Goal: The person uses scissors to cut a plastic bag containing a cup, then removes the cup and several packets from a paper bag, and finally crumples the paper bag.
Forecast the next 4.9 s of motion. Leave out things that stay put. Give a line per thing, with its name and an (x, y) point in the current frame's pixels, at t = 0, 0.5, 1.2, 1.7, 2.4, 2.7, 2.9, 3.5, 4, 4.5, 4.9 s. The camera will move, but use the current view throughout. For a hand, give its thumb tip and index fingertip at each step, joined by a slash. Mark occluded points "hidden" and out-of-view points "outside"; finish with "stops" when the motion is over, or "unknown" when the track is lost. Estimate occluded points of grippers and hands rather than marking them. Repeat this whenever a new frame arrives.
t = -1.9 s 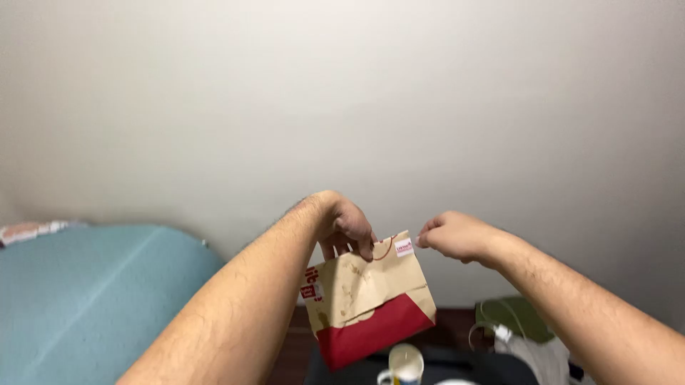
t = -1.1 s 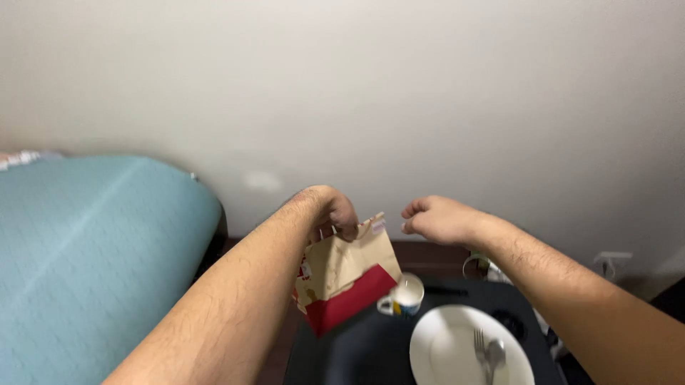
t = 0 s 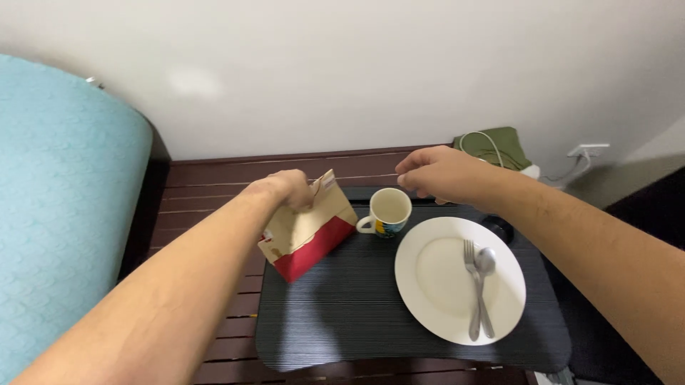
brown and red paper bag: (308, 229) (323, 263) stops
left hand: (307, 205)/(305, 195) (412, 165)/(396, 160) outside unknown
right hand: (396, 181)/(398, 174) (505, 177)/(513, 183) outside unknown

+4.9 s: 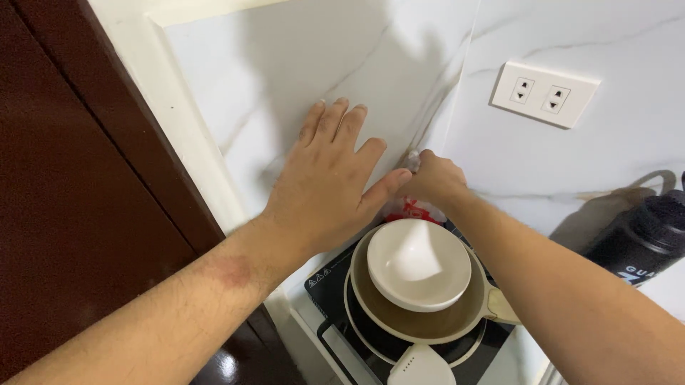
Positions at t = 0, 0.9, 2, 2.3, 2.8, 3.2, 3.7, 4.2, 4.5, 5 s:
clear and red plastic bag containing a cup: (413, 207) (380, 252) hidden hidden hidden hidden hidden hidden hidden hidden
left hand: (401, 175)/(372, 149) (333, 223)/(317, 131) unknown
right hand: (398, 195)/(424, 168) (365, 177)/(395, 87) unknown

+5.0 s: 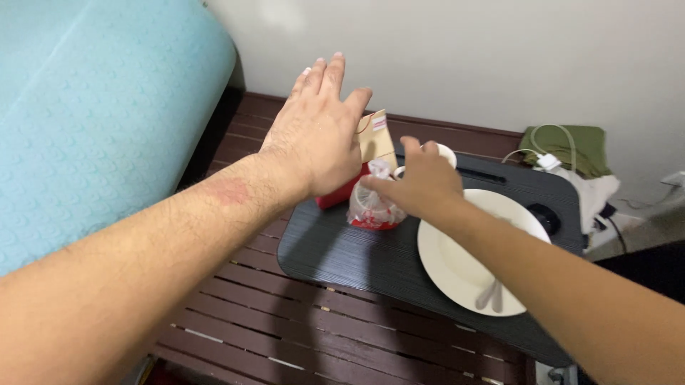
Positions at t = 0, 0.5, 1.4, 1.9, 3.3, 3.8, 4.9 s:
left hand: (356, 137)/(360, 87) (457, 113)/(529, 13) unknown
right hand: (365, 192)/(408, 146) (594, 187)/outside unknown

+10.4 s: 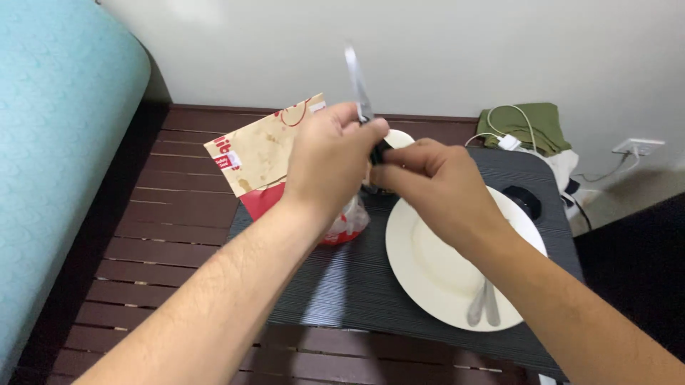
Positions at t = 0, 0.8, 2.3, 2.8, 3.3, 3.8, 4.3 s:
clear and red plastic bag containing a cup: (346, 222) (324, 199) (295, 189) (303, 189) (318, 190) (330, 176) (334, 176)
black-handled scissors: (366, 118) (343, 162) (288, 238) (297, 241) (321, 235) stops
left hand: (380, 123)/(383, 135) (319, 181)/(314, 170) (279, 169)/(263, 147) (312, 182)/(301, 160) (313, 165)/(303, 171) (300, 154)/(299, 159) (299, 151)/(296, 147)
right hand: (383, 170)/(380, 161) (357, 196)/(366, 202) (302, 261)/(319, 255) (309, 261)/(322, 258) (348, 183)/(362, 191) (321, 153)/(318, 146) (318, 156)/(311, 148)

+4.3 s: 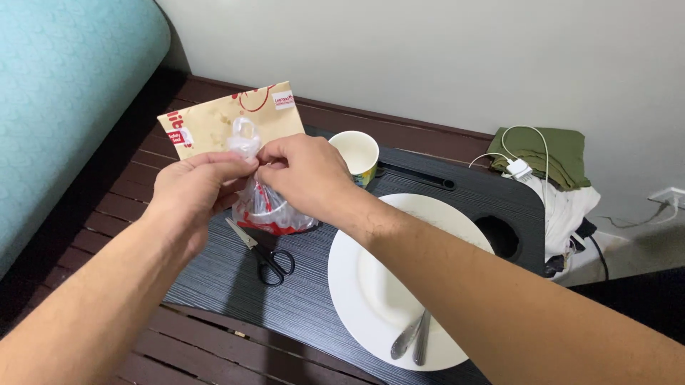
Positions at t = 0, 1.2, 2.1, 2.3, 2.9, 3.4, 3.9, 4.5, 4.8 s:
clear and red plastic bag containing a cup: (268, 203) (279, 214) (279, 213) (276, 218) (281, 218) (286, 219) (287, 215) (287, 207) (287, 207)
left hand: (247, 166)/(245, 160) (265, 182)/(262, 185) (260, 183)/(254, 147) (257, 184)/(252, 142) (261, 188)/(260, 182) (264, 189)/(260, 189) (266, 182)/(260, 184) (271, 177)/(263, 165) (271, 175)/(264, 165)
right hand: (262, 175)/(260, 164) (275, 169)/(289, 154) (270, 180)/(272, 171) (266, 181)/(267, 173) (272, 185)/(277, 182) (280, 189)/(281, 181) (280, 185)/(283, 177) (290, 176)/(303, 179) (287, 178)/(297, 178)

